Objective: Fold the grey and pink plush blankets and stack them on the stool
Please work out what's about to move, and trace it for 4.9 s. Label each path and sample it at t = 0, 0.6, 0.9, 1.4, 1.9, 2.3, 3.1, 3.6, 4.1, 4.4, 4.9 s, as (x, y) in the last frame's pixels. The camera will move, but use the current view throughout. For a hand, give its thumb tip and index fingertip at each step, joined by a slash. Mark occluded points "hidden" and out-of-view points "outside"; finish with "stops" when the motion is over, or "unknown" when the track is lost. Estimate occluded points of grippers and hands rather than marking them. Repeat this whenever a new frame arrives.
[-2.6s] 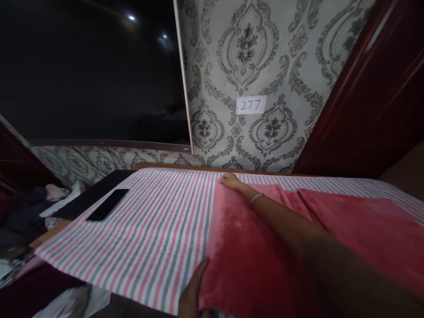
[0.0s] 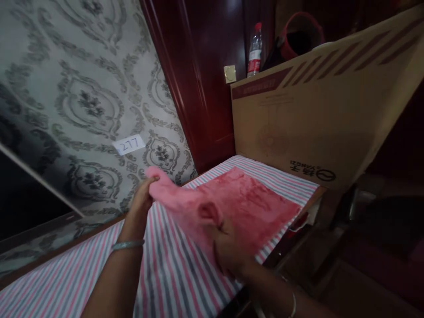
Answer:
pink plush blanket: hidden (242, 212) (242, 210) (251, 209) (250, 213) (242, 202) (156, 231) (181, 253) (182, 254) (181, 256) (178, 259)

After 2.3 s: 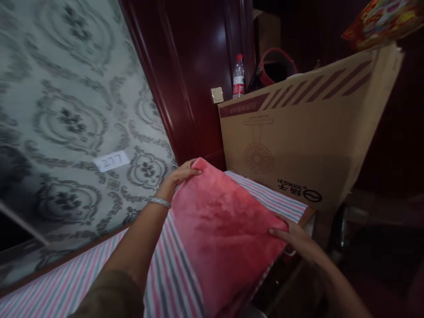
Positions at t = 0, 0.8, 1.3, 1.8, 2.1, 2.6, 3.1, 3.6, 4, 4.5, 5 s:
pink plush blanket: (225, 230) (116, 272) (154, 294) (154, 294) (152, 299) (147, 305) stops
left hand: (203, 174)/(203, 167) outside outside outside outside outside (144, 265)/(137, 251) (144, 267)/(138, 252) (128, 272)/(118, 263) (96, 311)/(94, 295) (131, 309)/(130, 285)
right hand: (267, 227)/(263, 213) (175, 200)/(171, 187) (220, 302)/(205, 295) (216, 298)/(206, 273) (217, 288)/(207, 274) (212, 277)/(201, 260) (160, 253)/(158, 238) (163, 248)/(165, 233) (173, 239)/(178, 225) (168, 243)/(172, 228) (152, 288)/(151, 266)

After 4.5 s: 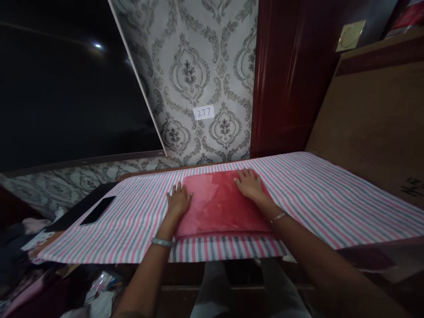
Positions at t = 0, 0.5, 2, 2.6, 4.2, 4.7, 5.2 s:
left hand: (192, 193)/(188, 186) (209, 201)/(207, 191) (207, 196)/(205, 186) (205, 184)/(202, 177) stops
right hand: (236, 179)/(239, 172) (223, 198)/(221, 188) (241, 185)/(239, 173) (221, 179)/(222, 174) (251, 188)/(253, 179) (218, 179)/(219, 173) unknown

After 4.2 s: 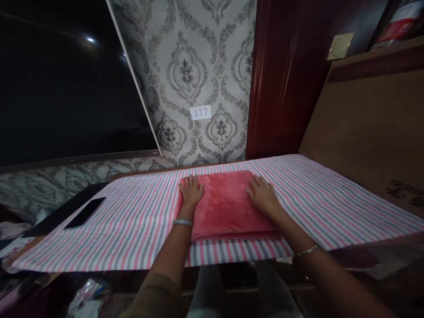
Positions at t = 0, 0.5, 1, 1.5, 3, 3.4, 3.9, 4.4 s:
right hand: (248, 190)/(249, 181) (214, 180)/(215, 174) unknown

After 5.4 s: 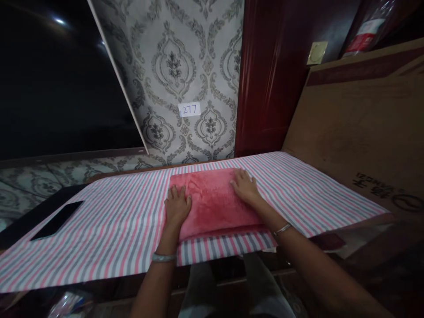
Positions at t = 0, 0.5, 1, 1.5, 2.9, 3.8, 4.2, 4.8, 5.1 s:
left hand: (188, 196)/(183, 187) (187, 195)/(183, 186) (188, 195)/(182, 186) (186, 214)/(183, 201) (182, 218)/(179, 205) (192, 189)/(187, 180) unknown
right hand: (230, 181)/(233, 171) (239, 202)/(241, 189) (242, 206)/(241, 194) (248, 212)/(246, 196) (243, 207)/(245, 194) (224, 174)/(229, 169) (230, 182)/(234, 174) (249, 217)/(244, 202) (260, 199)/(256, 191)

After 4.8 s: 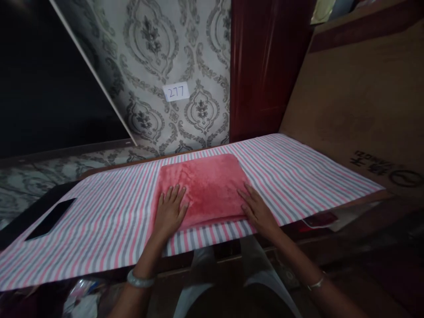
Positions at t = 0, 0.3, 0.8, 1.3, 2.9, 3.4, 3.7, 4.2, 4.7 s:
left hand: (185, 204)/(184, 189) (182, 202)/(181, 190) (164, 192)/(157, 196) (158, 190)/(160, 200) (167, 162)/(163, 170) (166, 164)/(164, 171) (164, 165)/(166, 171) (166, 175)/(164, 183) (166, 208)/(161, 216)
right hand: (242, 205)/(237, 190) (253, 186)/(250, 177) (254, 185)/(248, 181) (246, 191)/(242, 187) (229, 161)/(229, 163) (224, 157)/(225, 159) (227, 155)/(226, 159) (240, 164)/(238, 162) (253, 193)/(253, 190)

